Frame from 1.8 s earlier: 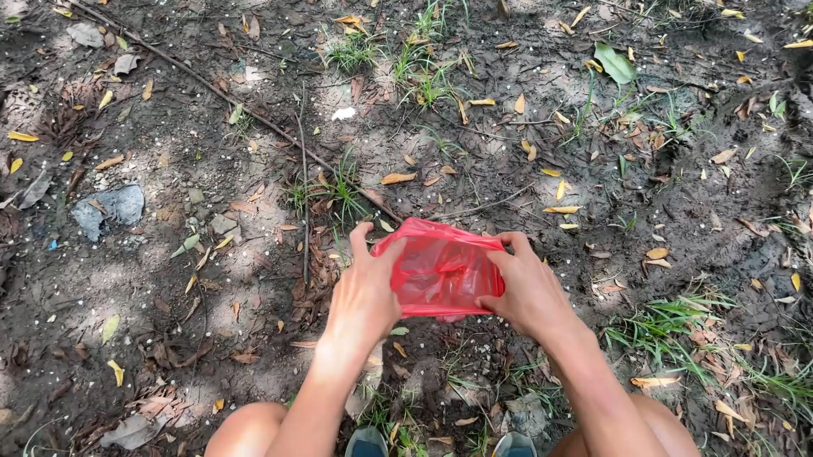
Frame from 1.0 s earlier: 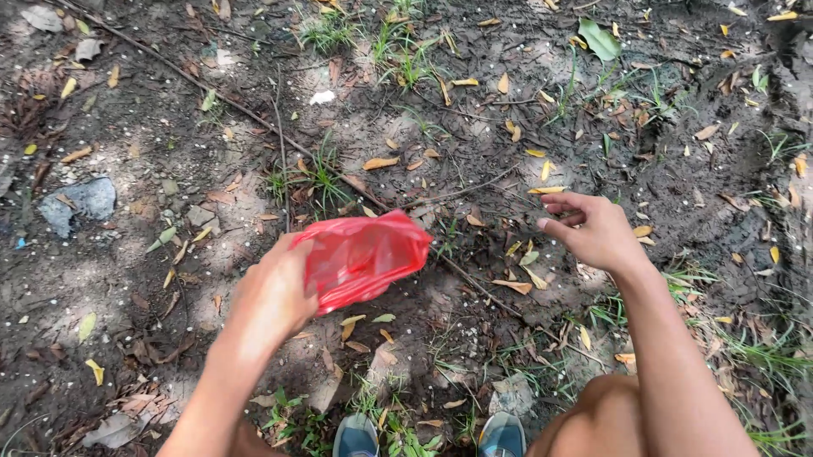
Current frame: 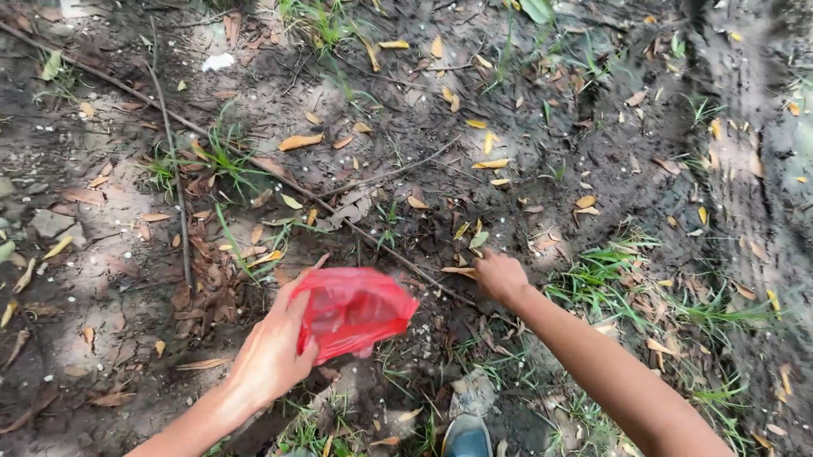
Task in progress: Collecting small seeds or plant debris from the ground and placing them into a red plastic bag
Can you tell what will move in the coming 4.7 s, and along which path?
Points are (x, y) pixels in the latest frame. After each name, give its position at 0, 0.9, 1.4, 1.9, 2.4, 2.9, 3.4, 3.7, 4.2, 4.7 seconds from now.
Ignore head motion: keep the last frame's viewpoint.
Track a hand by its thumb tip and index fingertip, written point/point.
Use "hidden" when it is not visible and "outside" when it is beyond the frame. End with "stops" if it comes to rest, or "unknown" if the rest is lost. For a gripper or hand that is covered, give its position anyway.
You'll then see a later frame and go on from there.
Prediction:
red plastic bag: (353, 314) (350, 299) (332, 305) (269, 298) (300, 304) (308, 311) (327, 315) (333, 312) (302, 306) (287, 293)
long narrow orange leaf: (461, 270) (423, 251) (331, 308) (272, 302) (301, 308) (304, 316) (322, 321) (327, 317) (303, 310) (293, 296)
pointed yellow leaf: (486, 261) (486, 261) (486, 261) (486, 261) (486, 261) (485, 257) (336, 306) (298, 314) (272, 312) (263, 300)
left hand: (308, 339)/(316, 293) (310, 330)/(319, 285) (302, 339)/(292, 284) (241, 338)/(218, 286) (274, 337)/(257, 288) (276, 346)/(273, 292) (302, 346)/(294, 295) (293, 345)/(286, 295) (275, 348)/(259, 296) (265, 333)/(240, 286)
right hand: (483, 275)/(482, 275) (449, 266)/(446, 261) (383, 306)/(373, 290) (483, 314)/(483, 313) (496, 287)/(485, 274) (489, 285)/(486, 267) (381, 345)/(344, 329) (410, 291)/(393, 284) (475, 310)/(455, 288) (465, 297)/(462, 293)

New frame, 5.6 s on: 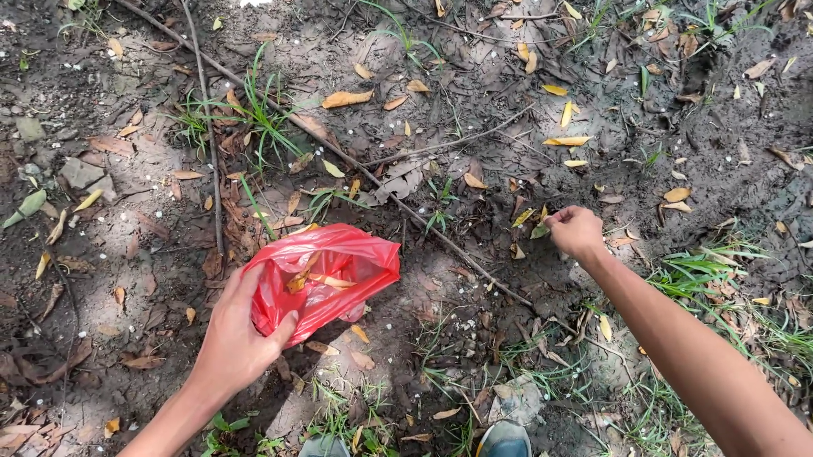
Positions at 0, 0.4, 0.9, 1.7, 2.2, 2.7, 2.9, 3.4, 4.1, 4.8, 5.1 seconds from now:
red plastic bag: (323, 278) (323, 278) (354, 284) (378, 294) (365, 297) (286, 260) (240, 274) (198, 287) (214, 297) (220, 297) (243, 291)
long narrow orange leaf: (330, 281) (331, 279) (351, 289) (377, 304) (366, 307) (301, 269) (259, 279) (202, 285) (212, 299) (217, 300) (235, 302)
pointed yellow leaf: (297, 282) (298, 281) (319, 288) hidden hidden hidden hidden hidden hidden hidden hidden
oval pale green leaf: (540, 230) (537, 230) (489, 218) (350, 305) (339, 309) hidden hidden hidden hidden hidden hidden
broad orange-brown leaf: hidden hidden hidden hidden hidden hidden (325, 269) (325, 269) (328, 267) (327, 247) (348, 222)
left hand: (297, 314)/(274, 264) (298, 313)/(273, 262) (321, 321)/(308, 262) (337, 333)/(322, 271) (330, 332)/(318, 274) (258, 306)/(224, 245) (213, 325)/(163, 266) (173, 334)/(131, 291) (181, 346)/(153, 300) (188, 342)/(165, 296) (214, 332)/(190, 286)
right hand: (547, 220)/(548, 225) (546, 217)/(543, 222) (502, 211)/(498, 211) (450, 300)/(452, 241) (512, 284)/(489, 221) (477, 305)/(492, 227) (472, 305)/(470, 241) (355, 311)/(360, 295) (340, 285)/(346, 272) (333, 246)/(332, 242) (363, 222)/(361, 218)

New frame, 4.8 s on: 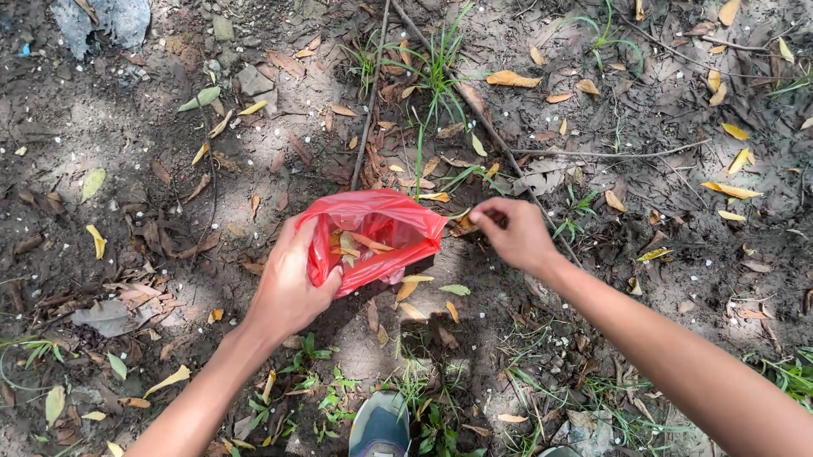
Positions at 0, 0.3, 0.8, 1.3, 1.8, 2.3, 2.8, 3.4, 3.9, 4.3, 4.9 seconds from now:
red plastic bag: (373, 240) (394, 241) (401, 239) (366, 220) (373, 225) (399, 238) (381, 220) (395, 230) (401, 234) (419, 244) (406, 226)
long narrow orange leaf: (370, 241) (384, 249) hidden hidden hidden hidden hidden hidden hidden hidden hidden
broad orange-brown leaf: (464, 223) (519, 207) (399, 245) hidden hidden hidden hidden hidden hidden hidden hidden
slender brown leaf: (479, 228) (479, 228) (479, 228) (479, 228) (478, 212) (404, 231) hidden hidden hidden hidden hidden
slim pale yellow leaf: (417, 278) (417, 278) (417, 278) (417, 278) (417, 278) (417, 278) (417, 278) (414, 283) (430, 295) (408, 254) hidden
left hand: (339, 271)/(326, 222) (362, 271)/(348, 221) (370, 270)/(353, 211) (337, 252)/(308, 198) (345, 255)/(318, 199) (374, 269)/(350, 208) (346, 253)/(324, 201) (360, 263)/(344, 207) (364, 269)/(355, 211) (386, 282)/(380, 223) (369, 263)/(354, 204)
right hand: (470, 225)/(469, 220) (538, 212)/(533, 208) (489, 194)/(485, 182) (496, 236)/(497, 228) (498, 226)/(498, 228) (440, 254)/(432, 237) (436, 293)/(444, 284) (435, 293)/(441, 291) (452, 304)/(445, 296) (429, 266)/(428, 255) (475, 307)/(476, 295)

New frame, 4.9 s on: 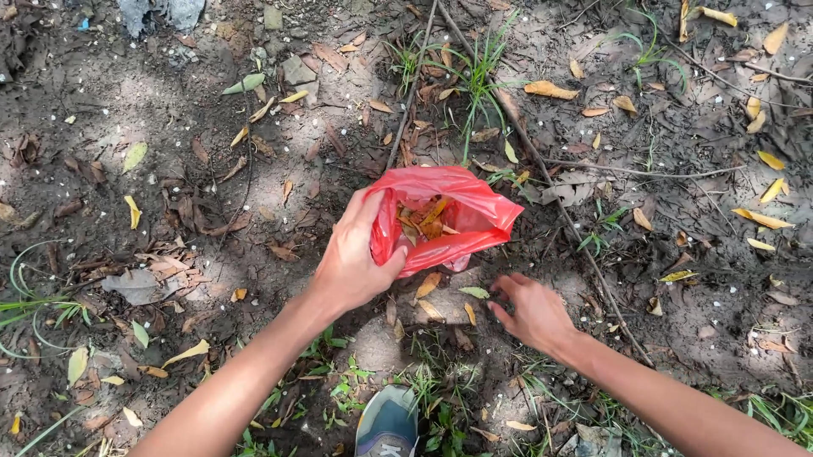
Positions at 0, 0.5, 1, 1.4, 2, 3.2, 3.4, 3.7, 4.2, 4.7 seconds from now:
red plastic bag: (442, 220) (446, 223) (446, 212) (455, 220) (452, 209) (442, 210) (442, 210) (443, 212) (444, 217) (455, 231)
small light green leaf: (474, 292) (468, 291) (469, 289) (466, 249) hidden hidden hidden hidden hidden hidden
oval orange leaf: (428, 284) (428, 284) (428, 284) (428, 284) (428, 284) (424, 295) (422, 296) (427, 296) (439, 283) (460, 227)
left hand: (403, 252)/(393, 194) (406, 254)/(398, 198) (408, 241)/(400, 185) (419, 250)/(410, 191) (415, 242)/(402, 183) (403, 241)/(390, 187) (405, 240)/(394, 186) (406, 239)/(393, 184) (409, 247)/(397, 191) (421, 267)/(412, 210)
right hand: (495, 309)/(497, 297) (479, 302)/(486, 298) (481, 301)/(486, 301) (477, 259)/(472, 253) (457, 309)/(459, 306) (438, 307)/(437, 303) (439, 295)/(432, 298) (460, 273)/(452, 273) (452, 307)/(450, 300) (490, 268)/(484, 253)

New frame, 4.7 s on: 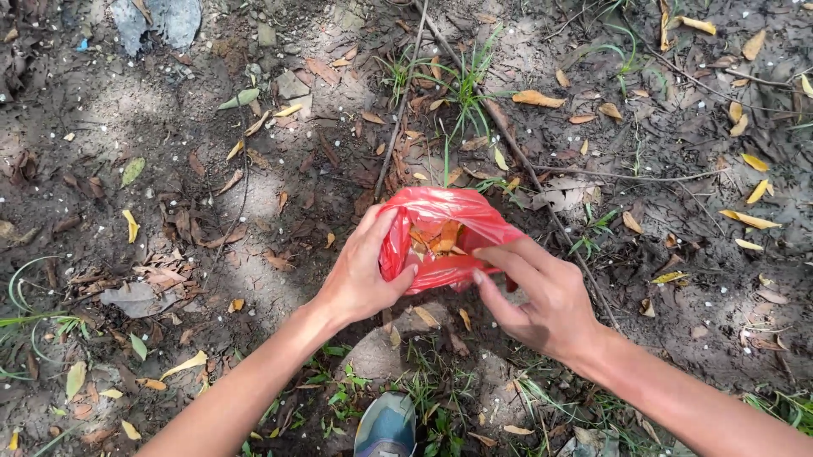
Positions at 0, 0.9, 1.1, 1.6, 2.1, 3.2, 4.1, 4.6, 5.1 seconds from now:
red plastic bag: (445, 237) (444, 225) (445, 225) (440, 227) (441, 226) (443, 236) (449, 217) (445, 221) (448, 230)
small yellow-orange leaf: (465, 319) (466, 318) (465, 318) hidden hidden (449, 255) hidden hidden hidden
pale tan leaf: (426, 316) (426, 316) (426, 316) (426, 316) (426, 316) (426, 316) (427, 315) (427, 314) (453, 272)
left hand: (412, 274)/(402, 218) (407, 263)/(393, 204) (406, 265)/(395, 207) (404, 259)/(389, 195) (406, 261)/(392, 195) (410, 270)/(402, 212) (417, 252)/(401, 192) (413, 255)/(395, 193) (416, 261)/(405, 203)
right hand: (478, 273)/(472, 259) (474, 331)/(478, 323) (477, 330)/(480, 325) (497, 312)/(464, 311) (498, 318)/(473, 318) (466, 270)/(459, 262) (435, 334)/(437, 328) (440, 325)/(438, 324) (471, 280)/(475, 271)

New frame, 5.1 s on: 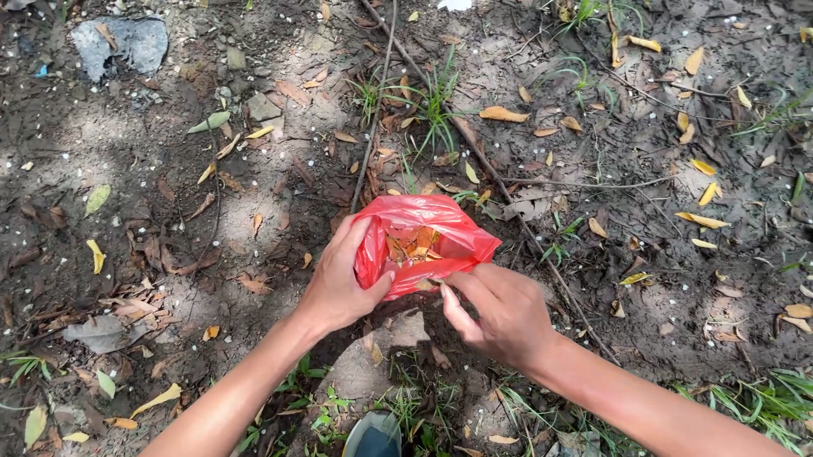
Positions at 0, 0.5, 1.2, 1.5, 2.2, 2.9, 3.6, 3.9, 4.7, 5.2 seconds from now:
red plastic bag: (422, 244) (398, 228) (403, 229) (415, 234) (455, 258) (463, 267) (412, 223) (403, 211) (385, 208) (395, 214)
large ragged gray-brown leaf: (531, 203) (531, 203) (537, 184) (620, 169) (533, 246) (454, 251) (427, 216) (418, 202) (403, 196) (414, 208)
left hand: (392, 276)/(379, 219) (369, 264)/(350, 211) (375, 262)/(357, 208) (386, 266)/(369, 210) (443, 297)/(418, 224) (437, 302)/(438, 226) (385, 246)/(379, 187) (379, 237)/(338, 172) (361, 240)/(330, 171) (370, 250)/(341, 183)
right hand: (446, 292)/(449, 284) (522, 260)/(524, 246) (540, 223)/(536, 197) (628, 178)/(637, 157) (524, 267)/(515, 254) (481, 295)/(455, 273) (451, 338)/(446, 336) (386, 325)/(383, 319) (436, 231)/(440, 234) (487, 173)/(484, 167)

